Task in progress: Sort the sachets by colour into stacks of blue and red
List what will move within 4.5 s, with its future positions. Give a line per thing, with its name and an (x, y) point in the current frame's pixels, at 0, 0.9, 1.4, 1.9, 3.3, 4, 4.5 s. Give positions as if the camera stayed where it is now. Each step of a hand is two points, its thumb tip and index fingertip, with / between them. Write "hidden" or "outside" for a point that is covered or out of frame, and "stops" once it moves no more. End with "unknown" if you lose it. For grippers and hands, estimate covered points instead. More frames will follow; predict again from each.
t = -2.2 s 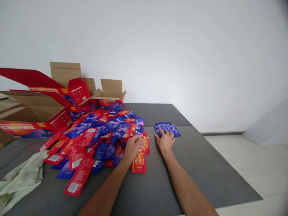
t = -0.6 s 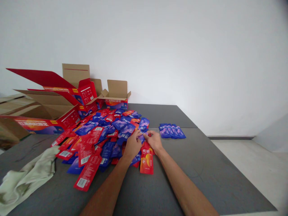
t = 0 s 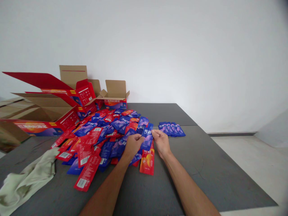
blue sachet: (147, 137) (145, 134) (152, 130) (159, 129) stops
left hand: (144, 137)/(143, 142) (145, 136)/(143, 132) (146, 137)/(145, 132) (147, 137)/(146, 133) (137, 142)/(142, 134) (139, 135)/(137, 129) unknown
right hand: (152, 131)/(150, 133) (144, 142)/(147, 132) (151, 136)/(154, 129) (158, 134)/(159, 131) (143, 142)/(140, 133) (144, 139)/(145, 139) (144, 138)/(148, 131)

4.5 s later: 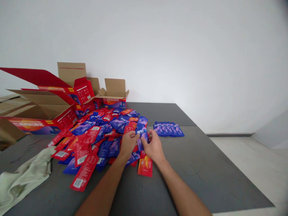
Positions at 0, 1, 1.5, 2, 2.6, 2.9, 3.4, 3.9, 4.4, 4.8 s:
blue sachet: (142, 137) (172, 129) (175, 128) (174, 126) (178, 130) stops
blue sachet: hidden hidden hidden hidden (139, 122) (149, 134) (155, 132) (143, 141) (146, 131) (149, 131)
right hand: (143, 138)/(147, 131) (169, 133)/(172, 129) (174, 130)/(177, 128) (171, 128)/(173, 126) (155, 131)/(155, 125) (152, 134)/(153, 127) (162, 130)/(161, 131) (145, 143)/(149, 147) (148, 138)/(150, 131) (148, 141)/(151, 130)

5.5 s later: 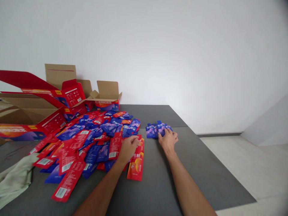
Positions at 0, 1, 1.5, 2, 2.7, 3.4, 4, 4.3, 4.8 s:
blue sachet: (135, 125) (135, 125) (136, 125) (132, 129) (135, 133) (134, 134) (148, 128) (158, 128) (158, 128)
left hand: (137, 139)/(140, 138) (134, 134)/(138, 133) (131, 131)/(133, 125) (129, 129)/(131, 126) (136, 140)/(133, 141) (134, 137)/(132, 144) (136, 138)/(138, 136) (136, 140)/(138, 137) (135, 141)/(138, 139)
right hand: (160, 133)/(164, 129) (146, 136)/(145, 132) (143, 138)/(141, 135) (144, 136)/(145, 128) (138, 138)/(138, 135) (135, 144)/(137, 132) (147, 135)/(151, 128) (155, 134)/(159, 128) (155, 134)/(159, 130)

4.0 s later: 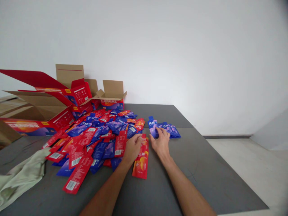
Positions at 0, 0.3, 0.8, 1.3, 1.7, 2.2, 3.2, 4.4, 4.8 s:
blue sachet: (153, 127) (163, 128) (163, 128) (163, 129) (163, 129) (163, 129) (163, 129) (163, 129) hidden
blue sachet: (131, 131) (131, 131) (131, 131) (131, 131) (131, 131) (131, 131) (138, 136) (148, 127) (156, 127)
left hand: (141, 137)/(143, 135) (141, 138)/(143, 136) (140, 139)/(143, 138) (131, 137)/(130, 132) (128, 136)/(130, 137) (129, 136)/(131, 136) (133, 132)/(132, 131) (144, 138)/(142, 131) (142, 138)/(141, 132)
right hand: (152, 135)/(156, 128) (160, 133)/(164, 128) (160, 134)/(164, 130) (148, 137)/(147, 133) (147, 138)/(145, 135) (147, 137)/(144, 134) (143, 137)/(143, 138) (147, 136)/(151, 129) (155, 133)/(159, 128)

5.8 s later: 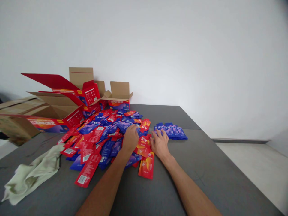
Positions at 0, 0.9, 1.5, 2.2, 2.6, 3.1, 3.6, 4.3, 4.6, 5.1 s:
blue sachet: (136, 129) (147, 131) (146, 141) (150, 134) (147, 130) (157, 129) (175, 129) stops
left hand: (135, 130)/(139, 126) (143, 134)/(142, 132) (144, 133)/(139, 139) (151, 140)/(147, 141) (146, 136)/(143, 140) (150, 137)/(149, 133) (150, 137)/(150, 135) (139, 134)/(142, 132) (132, 134)/(133, 127) (132, 134)/(131, 129)
right hand: (153, 138)/(152, 132) (150, 136)/(148, 134) (150, 137)/(152, 145) (156, 134)/(155, 140) (146, 142)/(150, 131) (156, 136)/(160, 129) (173, 133)/(177, 129) (163, 133)/(163, 129) (149, 140)/(147, 136) (150, 140)/(147, 137)

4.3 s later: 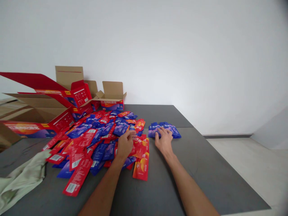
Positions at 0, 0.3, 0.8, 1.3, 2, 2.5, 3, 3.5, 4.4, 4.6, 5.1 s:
blue sachet: (121, 128) (121, 128) (124, 129) (123, 131) (148, 130) (144, 132) (141, 130) (146, 128) (161, 129) stops
left hand: (133, 136)/(136, 133) (126, 135)/(127, 128) (126, 135)/(125, 130) (125, 133)/(126, 130) (141, 144)/(149, 135) (141, 139)/(141, 135) (139, 138)/(139, 135) (141, 137)/(142, 133) (128, 135)/(133, 132) (129, 136)/(130, 131) (132, 134)/(134, 130)
right hand: (158, 133)/(158, 129) (143, 141)/(141, 136) (144, 141)/(141, 137) (144, 140)/(141, 138) (150, 134)/(147, 138) (149, 135)/(148, 140) (140, 144)/(144, 132) (145, 139)/(149, 130) (158, 134)/(161, 132) (158, 134)/(161, 131) (143, 139)/(141, 136)

